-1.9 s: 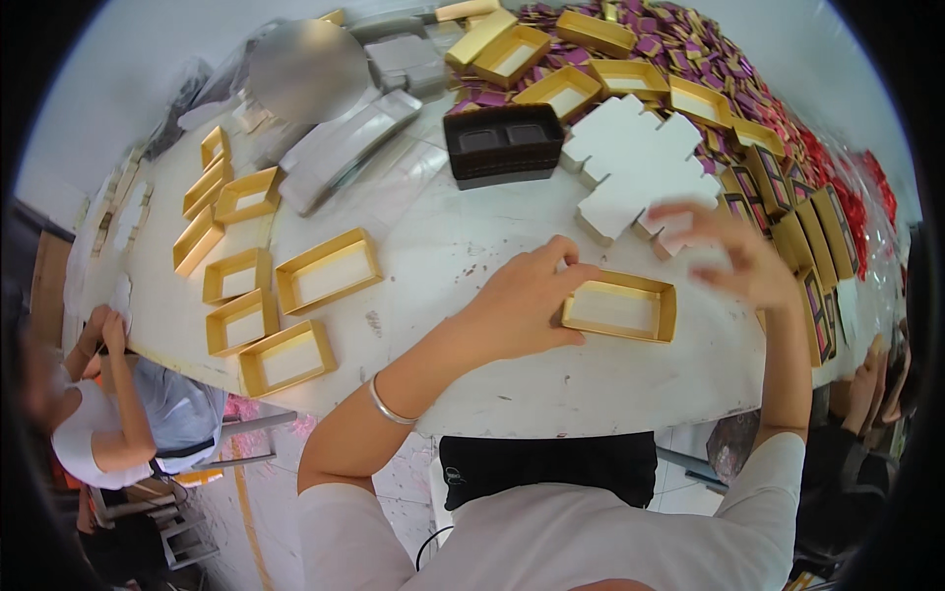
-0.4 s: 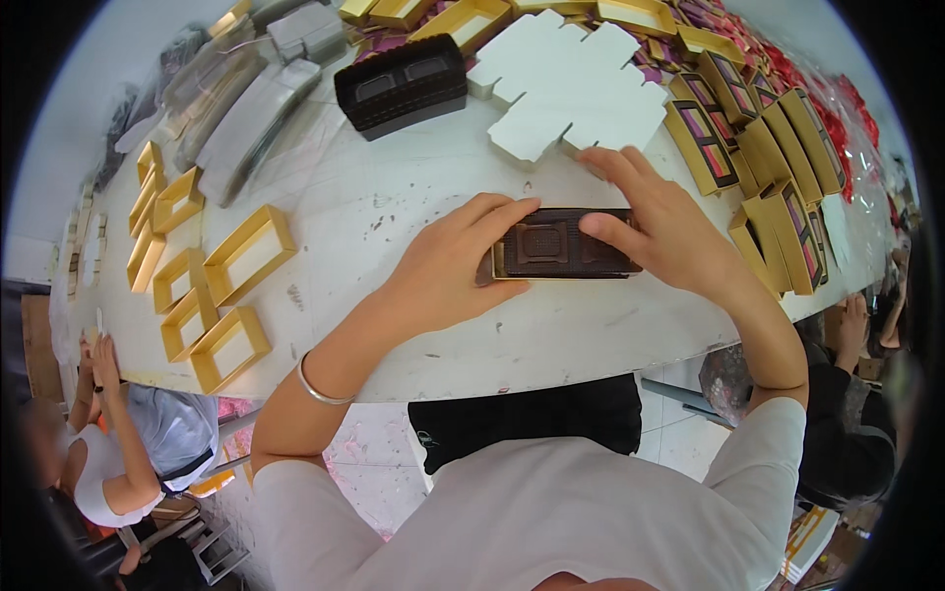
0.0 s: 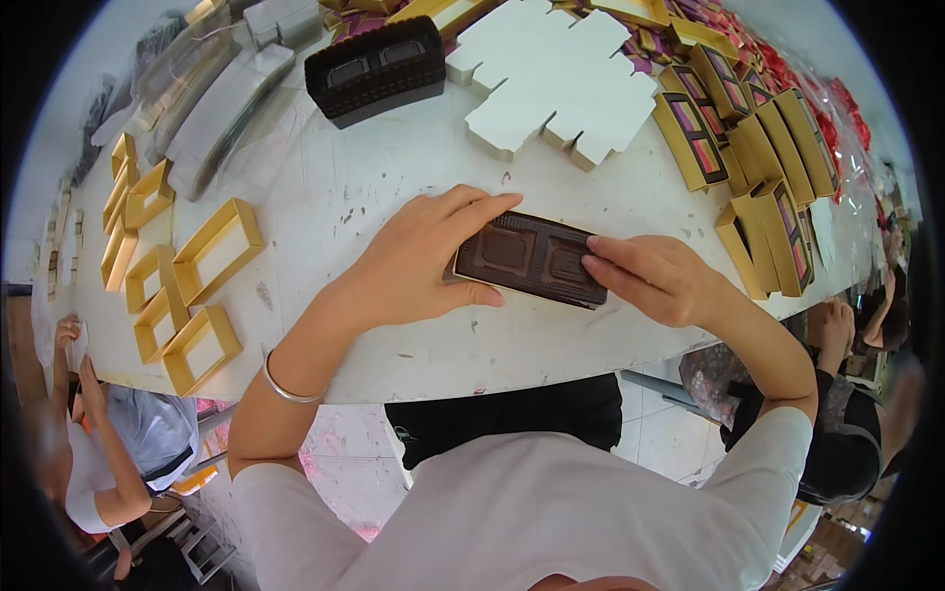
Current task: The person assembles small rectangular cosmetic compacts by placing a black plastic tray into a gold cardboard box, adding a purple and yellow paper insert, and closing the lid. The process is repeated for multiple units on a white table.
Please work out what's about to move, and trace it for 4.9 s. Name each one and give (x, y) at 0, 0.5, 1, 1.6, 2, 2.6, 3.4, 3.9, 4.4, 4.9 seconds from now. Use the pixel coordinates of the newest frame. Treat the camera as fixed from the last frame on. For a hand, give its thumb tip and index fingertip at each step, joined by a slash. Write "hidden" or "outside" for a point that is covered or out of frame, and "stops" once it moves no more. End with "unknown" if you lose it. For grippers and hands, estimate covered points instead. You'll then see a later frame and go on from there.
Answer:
gold cardboard box: (529, 263) (525, 259) (532, 248) (531, 243) (519, 248) (518, 246) (495, 249) (513, 235) (540, 247) (537, 249)
dark plastic tray: (532, 259) (526, 255) (532, 245) (531, 241) (519, 245) (519, 243) (497, 247) (514, 232) (540, 244) (538, 246)
purple and gold square packet: hidden hidden hidden (507, 241) (492, 240) (484, 247) (465, 247) (478, 234) (510, 246) (512, 252)
pink and gold square packet: hidden hidden hidden hidden hidden hidden hidden (591, 17) (570, 261) (573, 247)
left hand: (492, 304)/(511, 201) (492, 305)/(503, 203) (490, 292)/(497, 194) (496, 292)/(493, 181) (498, 286)/(502, 180) (481, 295)/(472, 193) (460, 288)/(462, 197) (474, 280)/(475, 186) (500, 296)/(509, 194) (507, 299)/(517, 196)
right hand: (613, 280)/(590, 260) (589, 336)/(568, 254) (628, 54)/(629, 49) (539, 259)/(515, 236) (506, 265)/(508, 255) outside outside (625, 25)/outside (577, 294)/(566, 258) (575, 284)/(576, 251)

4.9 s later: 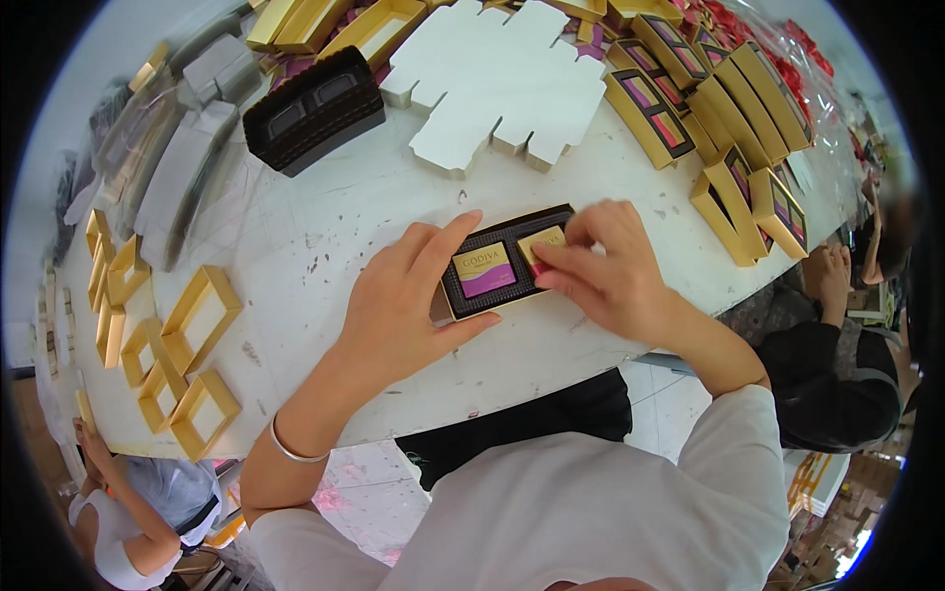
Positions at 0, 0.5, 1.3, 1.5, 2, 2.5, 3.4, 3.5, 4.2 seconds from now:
gold cardboard box: (508, 263) (509, 264) (511, 297) (691, 260) (779, 175) hidden hidden hidden hidden
dark plastic tray: (508, 260) (510, 261) (513, 292) (694, 255) (783, 172) hidden hidden hidden hidden
purple and gold square packet: (483, 270) (484, 270) (482, 293) (670, 233) hidden hidden hidden hidden hidden
pink and gold square packet: (545, 253) (538, 261) (544, 286) (721, 273) hidden hidden hidden hidden hidden
gold cardboard box: (204, 415) (204, 415) (204, 415) (204, 415) (204, 415) (204, 415) (336, 373) (355, 368) (463, 260)
left hand: (486, 318)/(476, 214) (482, 315)/(472, 212) (469, 340)/(466, 242) (475, 375)/(451, 237) (424, 324)/(412, 250) (199, 414)/(144, 389) (352, 391)/(302, 328) (378, 390)/(330, 320) (426, 316)/(417, 224)
right hand: (554, 290)/(548, 257) (550, 286)/(541, 265) (536, 334)/(533, 257) (678, 314)/(719, 236) (774, 189)/(791, 179) (826, 272)/(844, 230) (567, 121)/(560, 89) (557, 111)/(550, 81) (336, 108)/(341, 105)

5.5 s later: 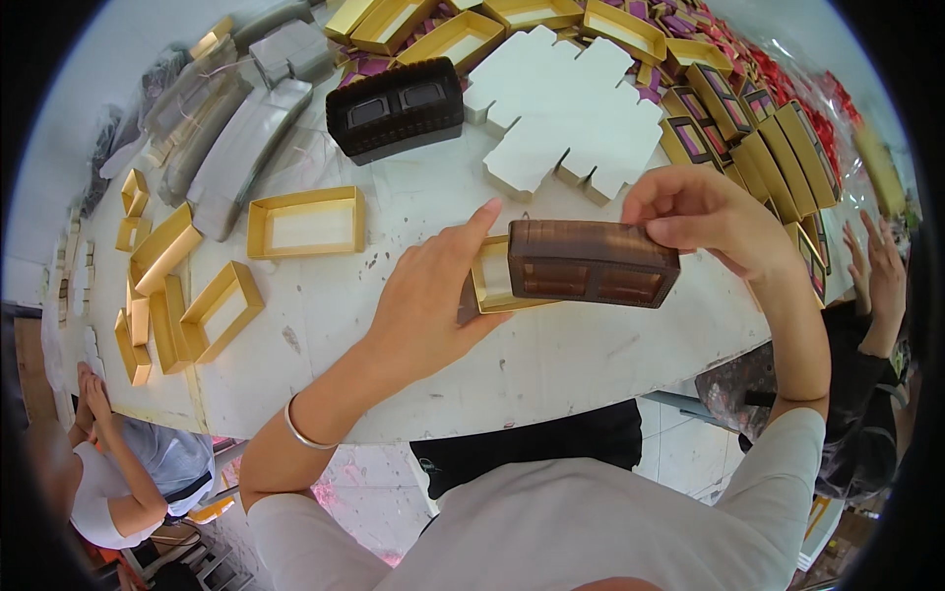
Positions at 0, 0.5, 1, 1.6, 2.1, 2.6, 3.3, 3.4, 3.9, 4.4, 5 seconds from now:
gold cardboard box: (532, 272) (545, 283) (556, 289) (531, 289) (527, 306) (526, 305) (545, 291) (548, 290) (546, 281) (550, 280) (529, 291)
dark plastic tray: (594, 263) (581, 280) (558, 288) (540, 284) (535, 302) (542, 300) (551, 288) (554, 287) (546, 280) (551, 277) (536, 287)
purple and gold square packet: hidden hidden hidden hidden hidden hidden (655, 70) (662, 69) (540, 245) (513, 300) (514, 294)
left hand: (505, 316)/(498, 211) (499, 326)/(511, 231) (502, 332)/(519, 241) (486, 333)/(504, 240) (480, 334)/(512, 247) (480, 339)/(503, 249) (497, 331)/(498, 264) (502, 330)/(500, 263) (511, 326)/(500, 251) (516, 330)/(502, 260) (498, 329)/(490, 262)
right hand: (642, 234)/(627, 226) (622, 323)/(592, 250) (608, 333)/(560, 274) (610, 318)/(600, 298) (610, 313)/(601, 301) (597, 402)/(572, 309) (657, 69)/(652, 69) (665, 60)/(653, 64) (576, 264)/(539, 222) (542, 327)/(538, 312) (517, 297)/(515, 296)

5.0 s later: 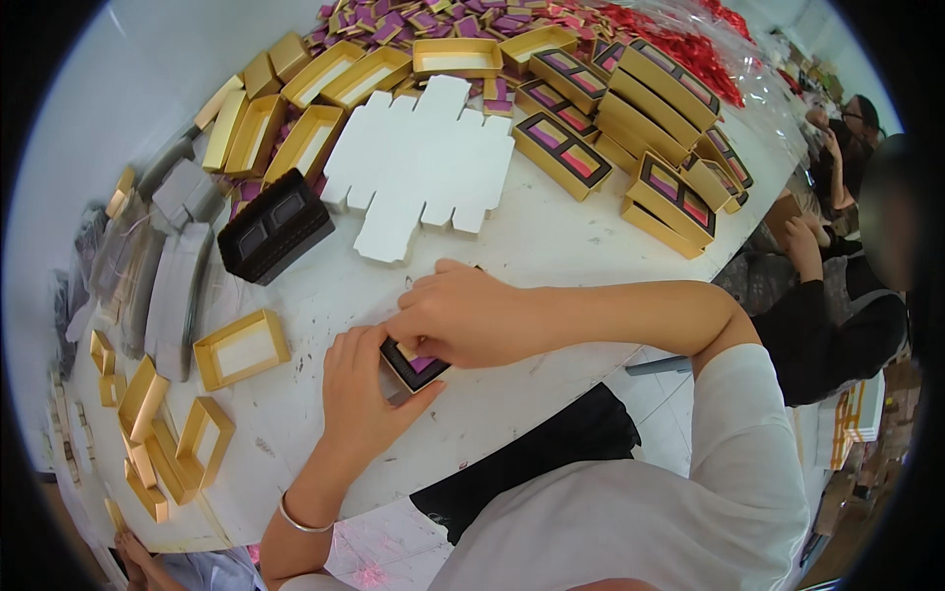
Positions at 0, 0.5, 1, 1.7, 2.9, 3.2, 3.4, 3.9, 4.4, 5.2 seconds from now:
gold cardboard box: (440, 343) (453, 338) (458, 346) (457, 343) (457, 331) (647, 217) (723, 217) (685, 192) stops
dark plastic tray: (440, 340) (453, 335) (458, 343) (456, 339) (456, 329) (649, 216) (728, 211) (697, 182) stops
purple and gold square packet: (418, 355) (426, 353) (433, 362) (430, 357) (430, 344) (613, 203) (709, 197) (683, 171) stops
pink and gold square packet: hidden hidden hidden (475, 52) (477, 312) (685, 229) (749, 227) (715, 199) stops
gold cardboard box: (241, 349) (241, 349) (241, 349) (241, 349) (241, 349) (241, 349) (241, 349) (271, 355) (414, 365) (445, 340)
gold cardboard box: (456, 58) (433, 46) (410, 48) stops
left hand: (429, 385)/(395, 332) (438, 390)/(401, 332) (438, 402)/(400, 341) (440, 395)/(400, 333) (435, 384)/(404, 321) (415, 394)/(369, 316) (314, 398)/(268, 319) (295, 400)/(287, 380) (441, 416)/(397, 346) (431, 387)/(394, 325)
right hand: (430, 353)/(426, 354) (492, 76)/(477, 72) (523, 68)/(510, 54) (478, 53)/(487, 48) (501, 344)/(483, 323) (664, 297)/(674, 242) (740, 253)/(745, 215) (678, 269)/(696, 234) (516, 227)/(504, 202) (336, 142)/(326, 128)

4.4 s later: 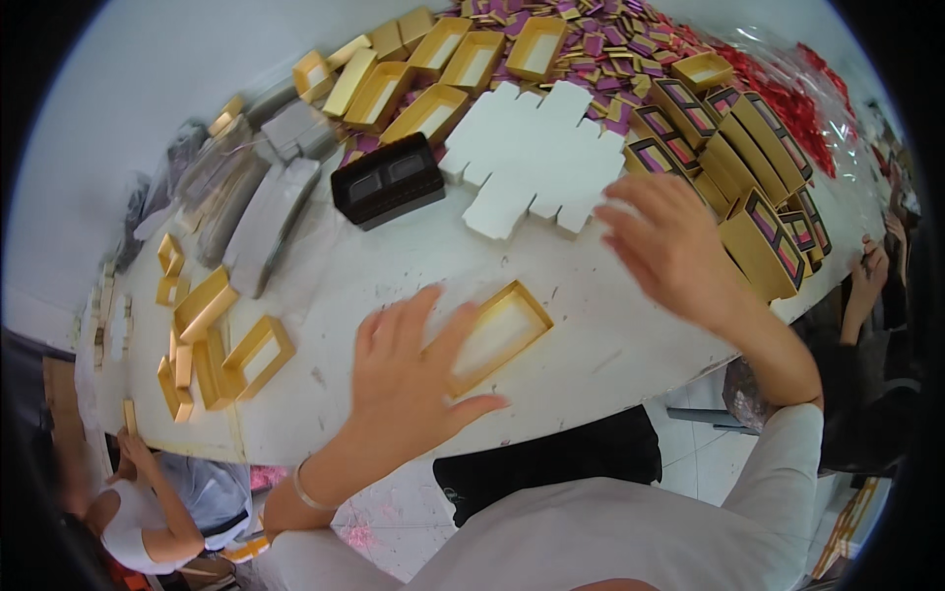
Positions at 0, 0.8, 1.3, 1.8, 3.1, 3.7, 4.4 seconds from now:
gold cardboard box: (490, 337) (523, 323) (521, 308) (523, 320) (516, 339) (515, 334) (517, 329)
dark plastic tray: hidden hidden (372, 155) (560, 320) (519, 337) (516, 332) (516, 326)
left hand: (498, 392)/(481, 314) (495, 364)/(479, 297) (493, 352)/(476, 287) (493, 363)/(482, 277) (482, 368)/(489, 295) (479, 370)/(480, 300) (476, 370)/(476, 297)
right hand: (612, 235)/(608, 209) (460, 117)/(452, 102) (427, 153)/(423, 142) (585, 291)/(592, 303) (602, 335)/(576, 322) (575, 355)/(555, 336) (589, 346)/(559, 329)

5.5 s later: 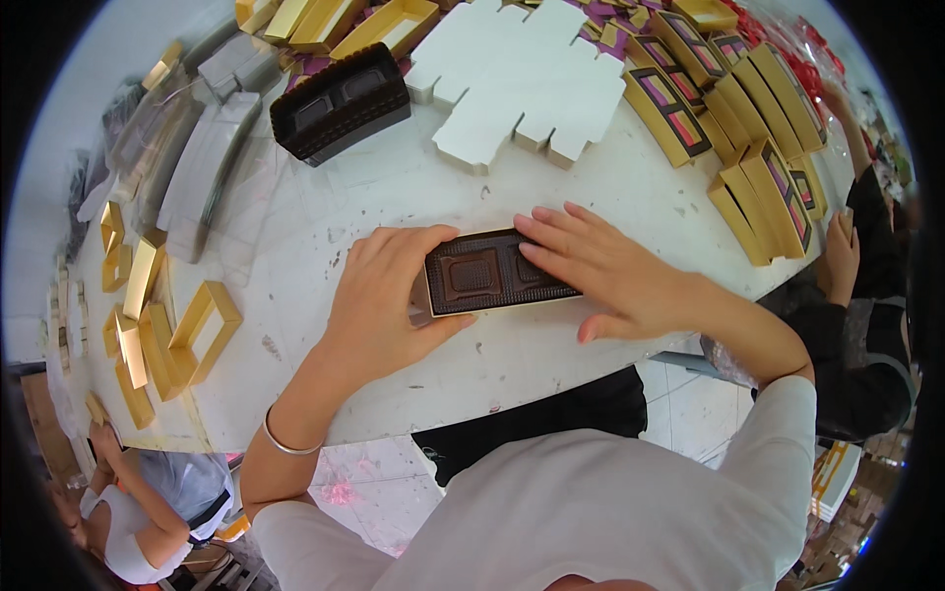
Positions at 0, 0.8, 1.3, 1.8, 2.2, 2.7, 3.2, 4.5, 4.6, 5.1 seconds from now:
gold cardboard box: (503, 272) (512, 272) (512, 271) (510, 269) (520, 273) (510, 261) (508, 272) (547, 216) (534, 208) (546, 195)
dark plastic tray: (503, 269) (512, 271) (512, 268) (510, 266) (520, 270) (511, 259) (508, 271) (550, 205) (536, 200) (548, 190)
purple and gold square packet: hidden (601, 11) outside (500, 267) (486, 282) (478, 272) (478, 286) (521, 202) (508, 199) (514, 191)
left hand: (462, 321)/(454, 236) (484, 333)/(457, 245) (473, 329)/(450, 250) (480, 321)/(462, 244) (482, 326)/(465, 247) (466, 319)/(444, 241) (468, 333)/(445, 252) (524, 257)/(499, 191) (517, 254)/(491, 189) (512, 251)/(488, 196)
right hand: (573, 340)/(531, 239) (605, 18)/(604, 11) outside (514, 267)/(477, 249) (516, 306)/(483, 278) outside outside unknown

